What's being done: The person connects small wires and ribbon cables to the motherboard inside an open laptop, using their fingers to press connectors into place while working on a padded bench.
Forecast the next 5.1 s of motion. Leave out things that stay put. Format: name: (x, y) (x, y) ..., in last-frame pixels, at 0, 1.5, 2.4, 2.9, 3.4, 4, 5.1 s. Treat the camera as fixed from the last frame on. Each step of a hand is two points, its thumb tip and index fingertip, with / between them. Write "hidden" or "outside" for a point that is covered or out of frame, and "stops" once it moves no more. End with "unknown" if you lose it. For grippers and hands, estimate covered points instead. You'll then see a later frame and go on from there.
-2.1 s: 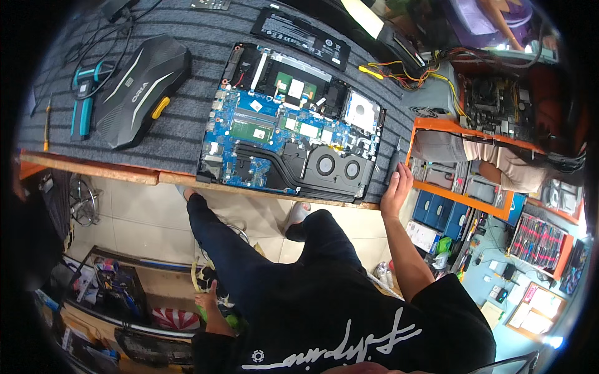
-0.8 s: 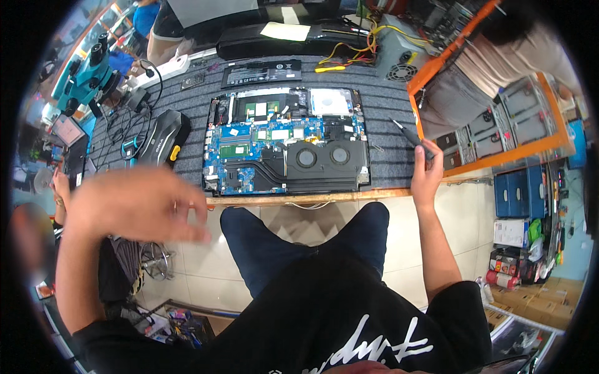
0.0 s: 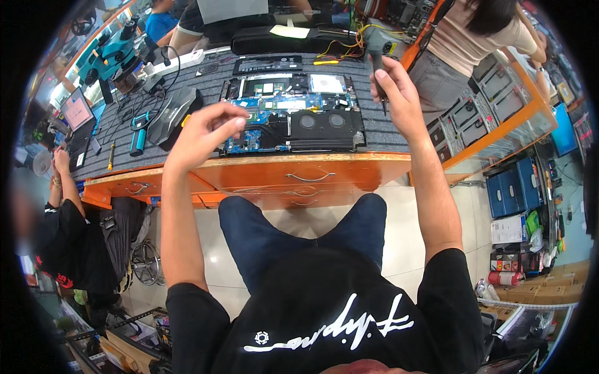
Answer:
dark gray screwdriver: (379, 77) (370, 95) stops
left hand: (242, 122)/(246, 118) (283, 100)/(284, 94) (313, 118)/(310, 109) (314, 117)/(317, 110) (308, 116)/(309, 110) (251, 63)/(250, 65) (250, 75)/(245, 76)
right hand: (378, 73)/(370, 60) (372, 92)/(377, 81) (369, 88)/(378, 79) (368, 87)/(377, 77) (367, 88)/(376, 76) (367, 89)/(374, 81) (378, 86)/(380, 81)

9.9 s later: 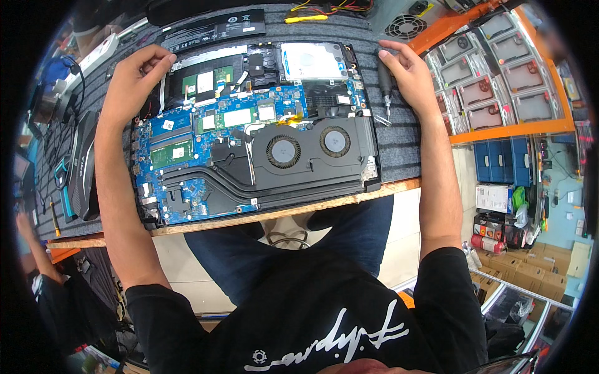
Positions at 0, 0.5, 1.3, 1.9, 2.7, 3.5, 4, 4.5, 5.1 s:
right hand: (381, 53)/(380, 44) (383, 54)/(382, 45) (387, 53)/(385, 44) (310, 128)/(300, 113) (306, 128)/(295, 116) (298, 119)/(291, 112) (317, 109)/(308, 100) (305, 126)/(295, 115) (304, 122)/(297, 115)

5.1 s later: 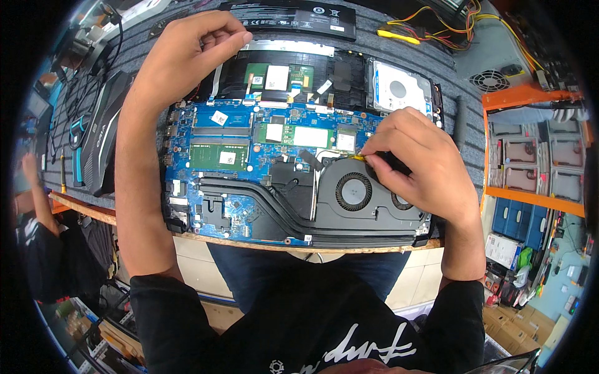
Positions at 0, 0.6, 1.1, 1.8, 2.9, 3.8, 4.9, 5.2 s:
strip of yellow tape: (358, 157) (366, 157) (366, 157) (366, 157) (356, 158) (362, 159) (369, 158) (372, 156)
left hand: (240, 42)/(235, 35) (234, 40)/(226, 39) (231, 42)/(226, 41) (237, 43)/(231, 39) (237, 42)/(232, 37) (258, 62)/(256, 51) (339, 154)/(342, 143) (338, 151)/(341, 143)
right hand: (377, 158)/(375, 151) (446, 113)/(446, 106) (415, 151)/(412, 137) (408, 169)/(407, 152) (372, 163)/(370, 152) (383, 161)/(386, 151) (380, 163)/(386, 153) (381, 163)/(384, 148)

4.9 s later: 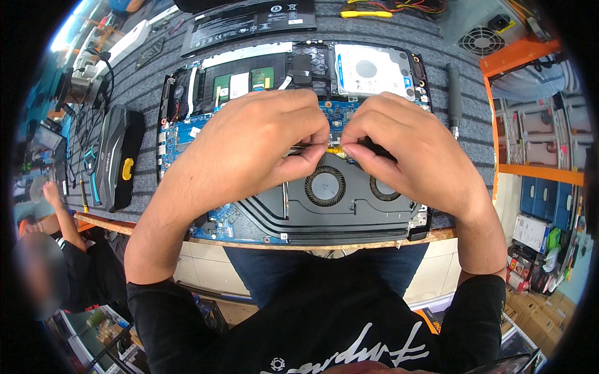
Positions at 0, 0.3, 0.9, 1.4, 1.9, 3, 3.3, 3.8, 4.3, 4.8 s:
strip of yellow tape: (336, 151) (340, 148) (335, 148) (335, 147) (330, 138) (190, 45) (186, 47) stops
left hand: (310, 150)/(308, 139) (310, 147)/(308, 139) (310, 149)/(306, 137) (308, 151)/(308, 132) (318, 160)/(319, 131) (185, 49)/(178, 43) (249, 102)/(254, 68) (292, 184)/(309, 158) (288, 166)/(298, 147) (292, 179)/(312, 159)
right hand: (354, 153)/(359, 142) (357, 153)/(355, 136) (358, 152)/(348, 141) (353, 148)/(333, 132) (352, 134)/(340, 99) (378, 92)/(380, 74) (395, 93)/(397, 87) (353, 163)/(341, 147) (350, 157)/(339, 141) (361, 154)/(348, 144)

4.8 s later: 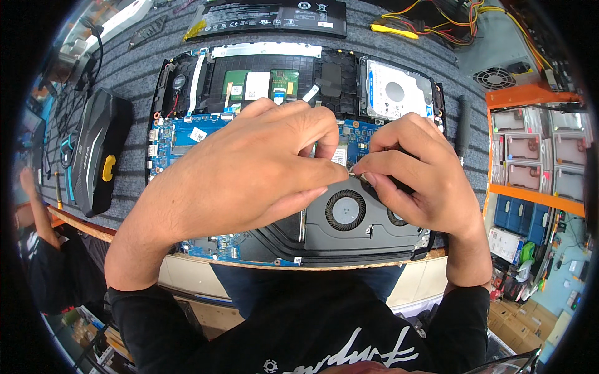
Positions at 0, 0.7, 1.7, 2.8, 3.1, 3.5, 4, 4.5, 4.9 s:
thin black cable with white connector: (355, 175) (353, 173) (357, 169) (364, 168) (363, 169) (363, 169) (361, 172) (361, 171) (381, 177)
left hand: (309, 198)/(334, 180) (294, 180)/(316, 108) (281, 160)/(297, 117) (293, 225)/(326, 189) (296, 230)/(324, 189) (300, 236)/(328, 192) (300, 242)/(325, 191) (298, 239)/(323, 191) (297, 246)/(324, 191)
right hand: (378, 176)/(371, 166) (376, 177)/(365, 167) (379, 174)/(367, 165) (383, 187)/(374, 167) (381, 186)/(373, 167) (387, 186)/(368, 165) (384, 184)/(366, 165) (385, 184)/(366, 165) (392, 182)/(391, 161)

